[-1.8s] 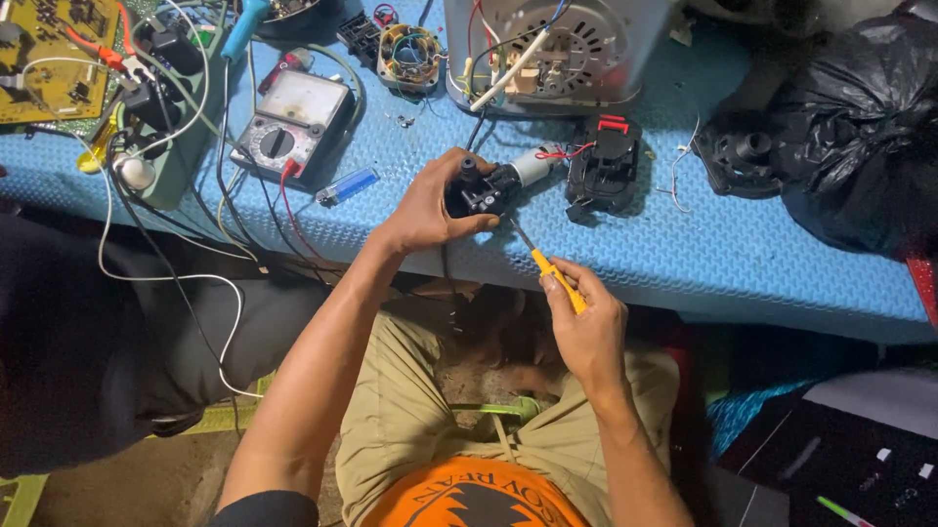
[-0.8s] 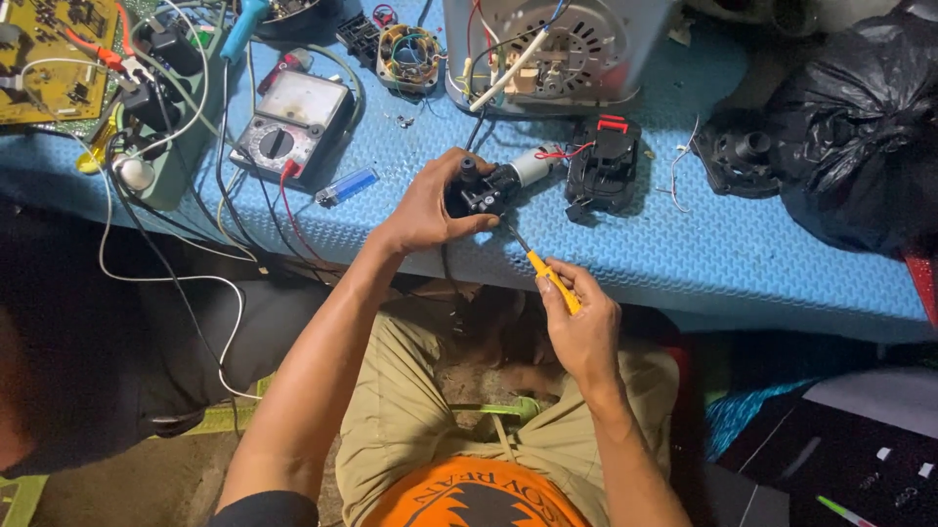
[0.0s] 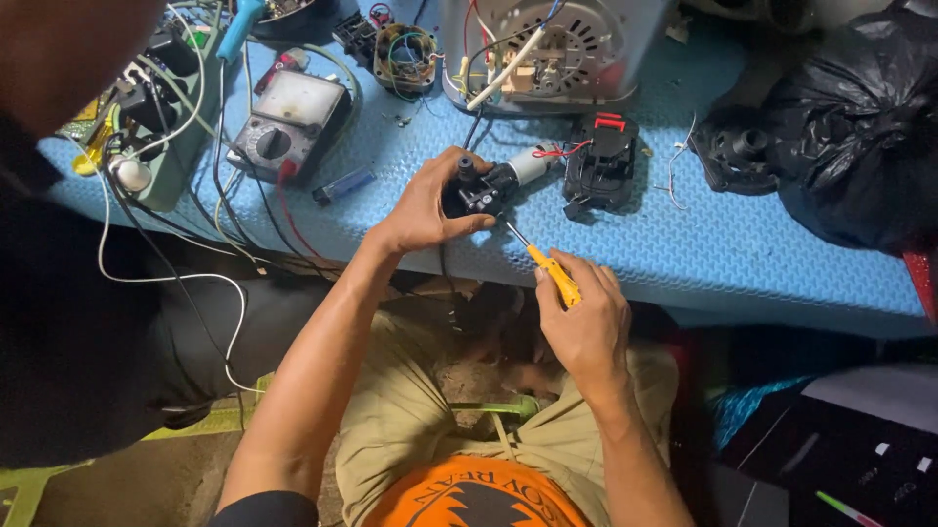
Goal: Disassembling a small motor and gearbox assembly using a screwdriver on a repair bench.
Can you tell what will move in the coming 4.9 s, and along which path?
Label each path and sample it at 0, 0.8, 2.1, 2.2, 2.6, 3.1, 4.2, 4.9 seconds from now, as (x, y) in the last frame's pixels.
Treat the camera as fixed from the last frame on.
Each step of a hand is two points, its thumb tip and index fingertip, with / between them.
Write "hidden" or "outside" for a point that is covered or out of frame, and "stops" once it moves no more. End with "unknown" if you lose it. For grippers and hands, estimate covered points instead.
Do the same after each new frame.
yellow-handled screwdriver: (545, 265) (546, 261) (567, 264) (566, 263) (568, 267) (572, 268) (585, 279) (554, 256)
small silver motor with black gearbox: (494, 180) (516, 173) (514, 167) (514, 167) (512, 167) (515, 166) (518, 175) (505, 180)
left hand: (495, 223)/(490, 169) (502, 216)/(520, 204) (497, 215)/(520, 199) (494, 218)/(518, 199) (501, 212)/(520, 196) (508, 197)/(524, 185) (520, 218)/(521, 187) (496, 225)/(487, 160)
right hand: (538, 269)/(552, 248) (549, 274)/(546, 256) (572, 279)/(576, 266) (573, 279)/(577, 267) (570, 284)/(576, 269) (571, 282)/(582, 265) (583, 293)/(594, 273) (553, 268)/(561, 244)

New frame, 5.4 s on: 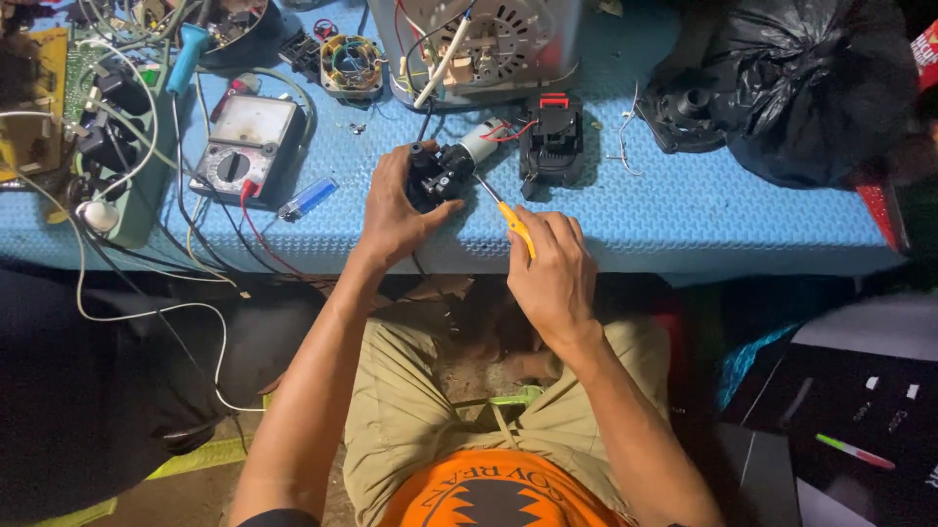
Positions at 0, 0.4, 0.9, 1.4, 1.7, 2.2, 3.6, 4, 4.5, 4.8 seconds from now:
yellow-handled screwdriver: (510, 217) (517, 209) (520, 192) (507, 229) (499, 231) (479, 253) (489, 249) (483, 239) stops
left hand: (461, 208)/(431, 145) (461, 207)/(431, 144) (462, 208)/(433, 144) (461, 208)/(433, 145) (457, 211)/(435, 144) (448, 195)/(440, 145) (464, 190)/(444, 137) (462, 186)/(444, 138) (457, 195)/(440, 137) (435, 215)/(442, 132)
right hand: (512, 232)/(517, 210) (518, 228)/(524, 207) (520, 205)/(527, 184) (510, 242)/(513, 217) (502, 245)/(503, 220) (483, 265)/(484, 241) (488, 242)/(478, 233) (483, 232)/(480, 223) (497, 252)/(491, 228) (486, 245)/(483, 238)

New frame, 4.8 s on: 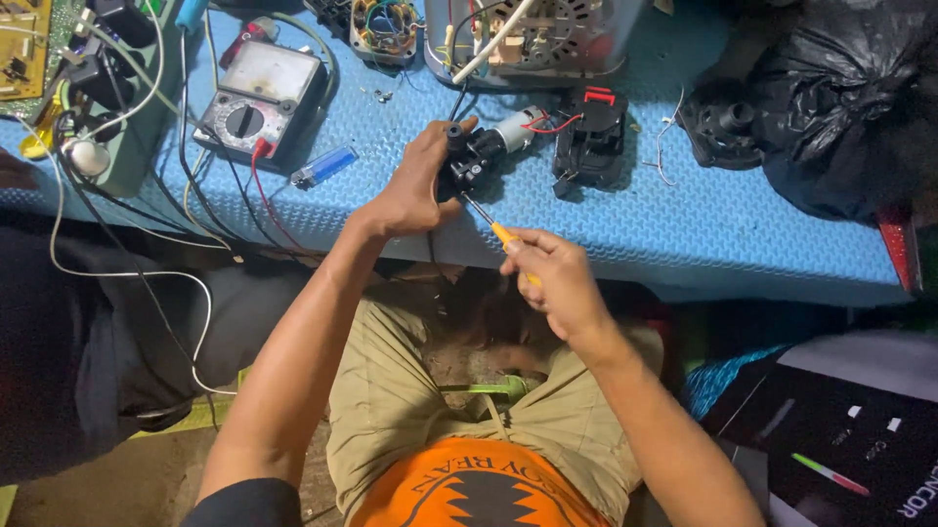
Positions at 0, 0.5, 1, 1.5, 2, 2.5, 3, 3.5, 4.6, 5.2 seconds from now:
right hand: (510, 243)/(504, 234) (515, 247)/(500, 239) (499, 265)/(502, 236) (506, 258)/(500, 242) (502, 256)/(497, 243) (515, 252)/(509, 257) (523, 246)/(503, 243) (506, 255)/(518, 245) (501, 263)/(515, 236) (501, 263)/(508, 243)

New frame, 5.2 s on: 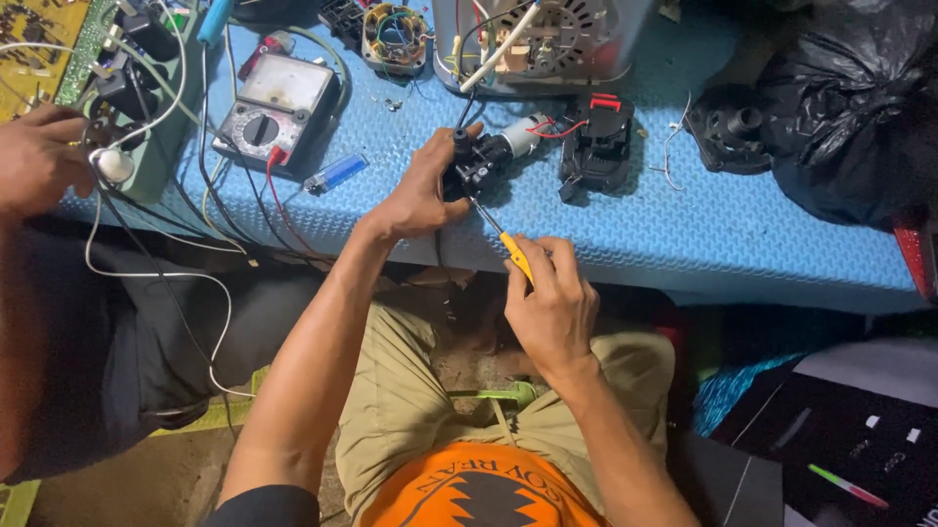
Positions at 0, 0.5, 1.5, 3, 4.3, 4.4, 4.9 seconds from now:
yellow-handled screwdriver: (513, 249) (511, 243) (490, 223) (536, 182) (486, 415) (496, 368) (509, 238)
left hand: (464, 203)/(481, 124) (466, 204)/(482, 124) (461, 195)/(479, 124) (468, 200)/(483, 122) (500, 195)/(489, 127) stops
right hand: (511, 262)/(518, 242) (520, 257)/(515, 241) (466, 211)/(480, 205) (520, 167)/(514, 170) (473, 437)/(465, 392) (493, 393)/(494, 341) (500, 250)/(496, 216)

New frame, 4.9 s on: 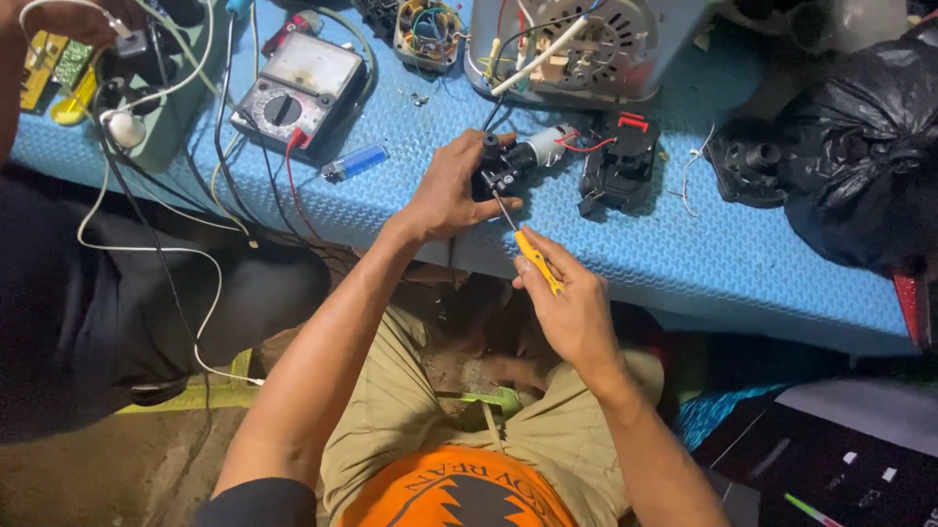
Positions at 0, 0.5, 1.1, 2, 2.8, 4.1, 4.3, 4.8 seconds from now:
yellow-handled screwdriver: (529, 250) (537, 244) (533, 227) (537, 231) (545, 232) (542, 245) stops
left hand: (519, 208)/(514, 132) (518, 205)/(513, 135) (515, 211)/(508, 144) (511, 209)/(504, 151) (502, 203)/(504, 150) (493, 185)/(511, 155) (491, 186)/(509, 155) (491, 193)/(510, 154)
right hand: (519, 261)/(518, 227) (545, 241)/(529, 225) (536, 236)/(528, 215) (539, 252)/(531, 220) (573, 239)/(574, 228) (557, 271)/(546, 276) (561, 272)/(586, 249) (552, 275)/(573, 257)

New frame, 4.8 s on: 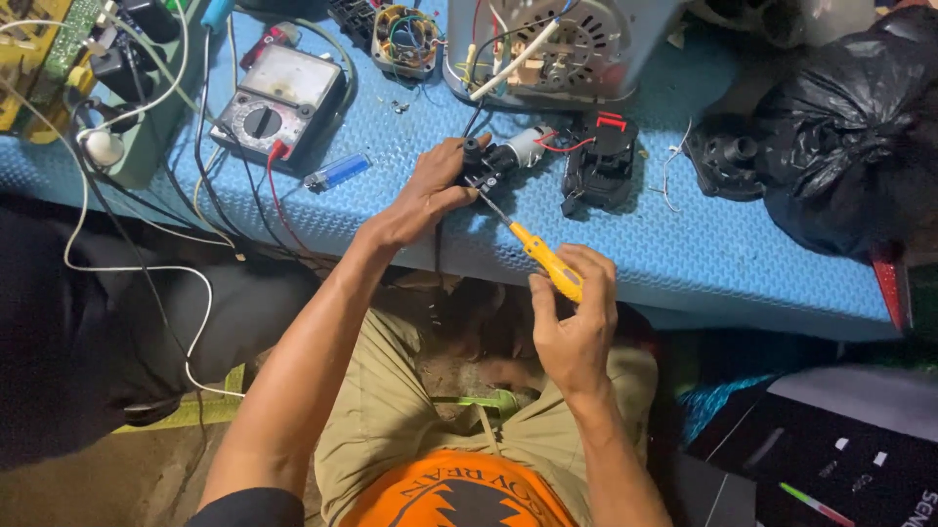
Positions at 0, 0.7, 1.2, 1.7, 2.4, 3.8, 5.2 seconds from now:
left hand: (478, 194)/(495, 154) (477, 191)/(495, 144) (477, 192)/(496, 144) (477, 193)/(493, 143) (480, 200)/(496, 145) (482, 206)/(495, 142) (483, 215)/(493, 148)
right hand: (540, 273)/(560, 254) (559, 272)/(563, 254) (556, 278)/(571, 256) (566, 272)/(571, 258) (556, 267)/(554, 263) (552, 274)/(546, 269) (472, 206)/(480, 192)

